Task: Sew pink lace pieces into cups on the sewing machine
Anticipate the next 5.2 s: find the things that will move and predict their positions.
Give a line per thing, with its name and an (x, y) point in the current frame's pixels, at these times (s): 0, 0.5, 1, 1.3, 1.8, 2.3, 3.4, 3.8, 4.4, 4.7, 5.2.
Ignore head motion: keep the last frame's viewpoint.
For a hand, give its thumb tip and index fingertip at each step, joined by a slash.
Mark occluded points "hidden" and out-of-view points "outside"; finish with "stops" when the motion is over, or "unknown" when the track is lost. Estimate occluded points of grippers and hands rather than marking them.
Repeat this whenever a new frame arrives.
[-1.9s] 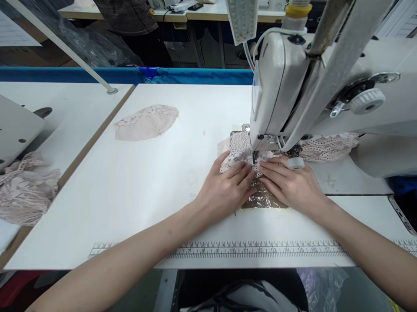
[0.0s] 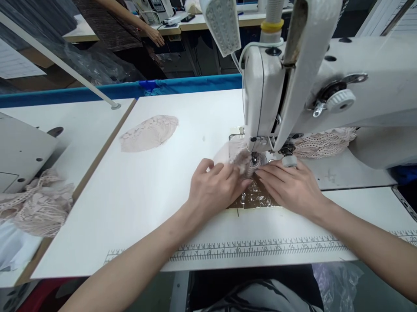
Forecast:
pink lace cup piece: (244, 159) (255, 176) (250, 186) (252, 187) (259, 188) (262, 188) (260, 182) (260, 180) (258, 178) (258, 176) (257, 174)
left hand: (247, 180)/(242, 170) (243, 176)/(253, 169) (244, 167)/(248, 153) (247, 171)/(248, 168) (257, 185)/(256, 170) (259, 188)/(257, 169) (262, 212)/(258, 192) (259, 196)/(259, 176) (252, 189)/(255, 176) (250, 183)/(256, 171) (248, 186)/(255, 176)
right hand: (266, 178)/(255, 174) (270, 185)/(253, 181) (253, 195)/(243, 184) (262, 185)/(258, 182) (266, 179)/(262, 168) (263, 177)/(262, 160) (266, 192)/(264, 185) (271, 185)/(259, 187) (273, 185)/(259, 188) (275, 181)/(259, 183) (270, 183)/(257, 182)

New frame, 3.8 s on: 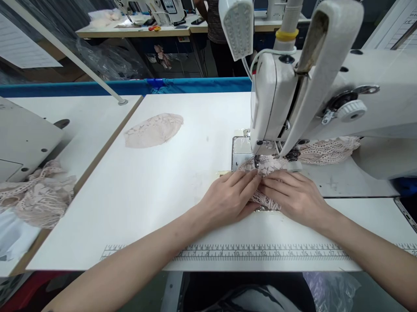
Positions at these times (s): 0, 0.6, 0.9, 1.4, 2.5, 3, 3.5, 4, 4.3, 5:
pink lace cup piece: (262, 183) (260, 181) (260, 179) (259, 178) (255, 167) (255, 162) (253, 155) (249, 149) (237, 174) (247, 204)
left hand: (261, 199)/(261, 179) (253, 192)/(258, 179) (252, 186)/(258, 174) (250, 188)/(258, 179) (258, 193)/(255, 177) (258, 191)/(256, 172) (257, 184)/(255, 166) (252, 174)/(250, 158) (261, 205)/(260, 203) (245, 181)/(241, 184)
right hand: (273, 189)/(261, 190) (275, 190)/(260, 191) (277, 186)/(261, 186) (271, 187)/(258, 185) (266, 186)/(261, 180) (265, 184)/(260, 175) (263, 179)/(260, 169) (269, 176)/(267, 166) (274, 175)/(272, 168) (263, 203)/(270, 206)

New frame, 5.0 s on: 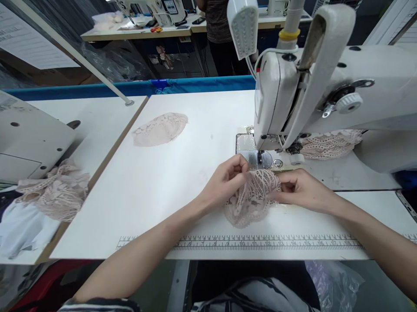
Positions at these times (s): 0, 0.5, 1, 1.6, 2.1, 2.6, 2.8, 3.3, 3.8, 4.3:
pink lace cup piece: (251, 196) (250, 196) (260, 193) stops
left hand: (249, 175)/(246, 177) (243, 178)/(259, 178) (261, 186)/(253, 196) (255, 183)/(248, 197) (255, 187)/(250, 198) (256, 189)/(252, 199) stops
right hand: (267, 195)/(273, 199) (268, 186)/(266, 180) (268, 184)/(264, 181) (276, 184)/(268, 185) (274, 189)/(266, 187) (274, 188)/(269, 190) (274, 188)/(269, 186) (274, 189)/(268, 190) (273, 190)/(267, 191) (273, 190)/(270, 193)

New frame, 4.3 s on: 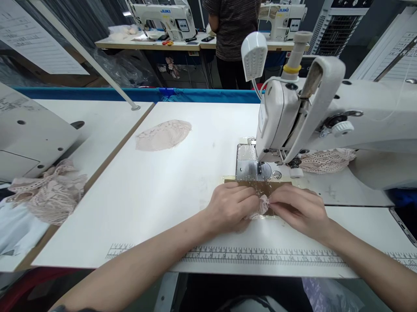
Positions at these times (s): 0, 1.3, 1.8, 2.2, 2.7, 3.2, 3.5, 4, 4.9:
pink lace cup piece: (260, 206) (251, 216) (241, 240) (252, 196) (247, 191) (249, 184) (249, 182) stops
left hand: (256, 199)/(250, 212) (264, 203)/(264, 198) (265, 221)/(262, 226) (257, 196)/(257, 176) (261, 207)/(265, 193) (263, 197)/(264, 183) (264, 193)/(265, 178) (266, 193)/(265, 177) (264, 203)/(259, 191)
right hand: (272, 202)/(271, 204) (271, 202)/(270, 204) (271, 213)/(270, 216) (265, 187)/(264, 192) (268, 182)/(265, 184) (274, 188)/(265, 182) (275, 186)/(266, 177) stops

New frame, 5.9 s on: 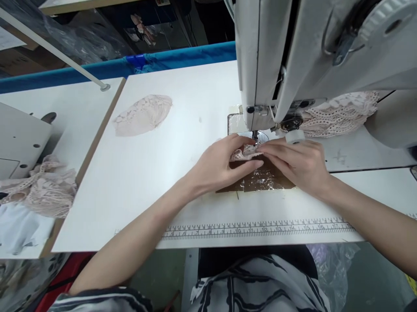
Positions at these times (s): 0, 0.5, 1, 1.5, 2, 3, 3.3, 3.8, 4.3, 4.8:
pink lace cup piece: (245, 153) (246, 150) (239, 153) (239, 150) (239, 142) (238, 139) (236, 135) (235, 133) (239, 134) (258, 165)
left hand: (251, 158)/(254, 150) (255, 151)/(246, 164) (250, 173)/(259, 164) (247, 171)/(259, 160) (246, 161)/(258, 148) (252, 167)/(258, 156) (253, 165)/(258, 153) (253, 162)/(258, 150) (239, 149)/(246, 142) (238, 153)/(252, 147)
right hand: (268, 153)/(261, 151) (266, 150)/(263, 152) (270, 164)/(263, 168) (270, 162)/(263, 166) (272, 152)/(262, 151) (264, 161)/(260, 150) (264, 159)/(260, 147) (264, 158)/(259, 145) (261, 162)/(251, 152) (257, 172)/(252, 165)

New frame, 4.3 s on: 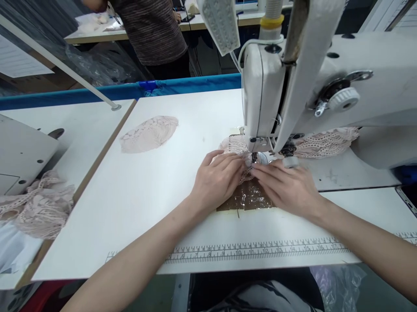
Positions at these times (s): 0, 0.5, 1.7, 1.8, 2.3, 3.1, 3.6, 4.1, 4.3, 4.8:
pink lace cup piece: (241, 155) (259, 184) (262, 176) (262, 177) (262, 177) (264, 167) (264, 167) (264, 165) (266, 164) (267, 163)
left hand: (241, 169)/(247, 163) (241, 173)/(253, 167) (244, 181)/(261, 174) (244, 181)/(261, 174) (242, 181)/(260, 174) (252, 178)/(257, 175) (252, 184)/(257, 178) (251, 181)/(256, 174) (251, 179)/(256, 171) (253, 182)/(256, 176)
right hand: (261, 181)/(252, 171) (258, 191)/(253, 184) (267, 171)/(261, 161) (267, 172)/(261, 162) (267, 172)/(264, 162) (269, 180)/(262, 179) (270, 184)/(262, 186) (269, 181)/(260, 182) (268, 179)/(259, 179) (265, 185)/(258, 179)

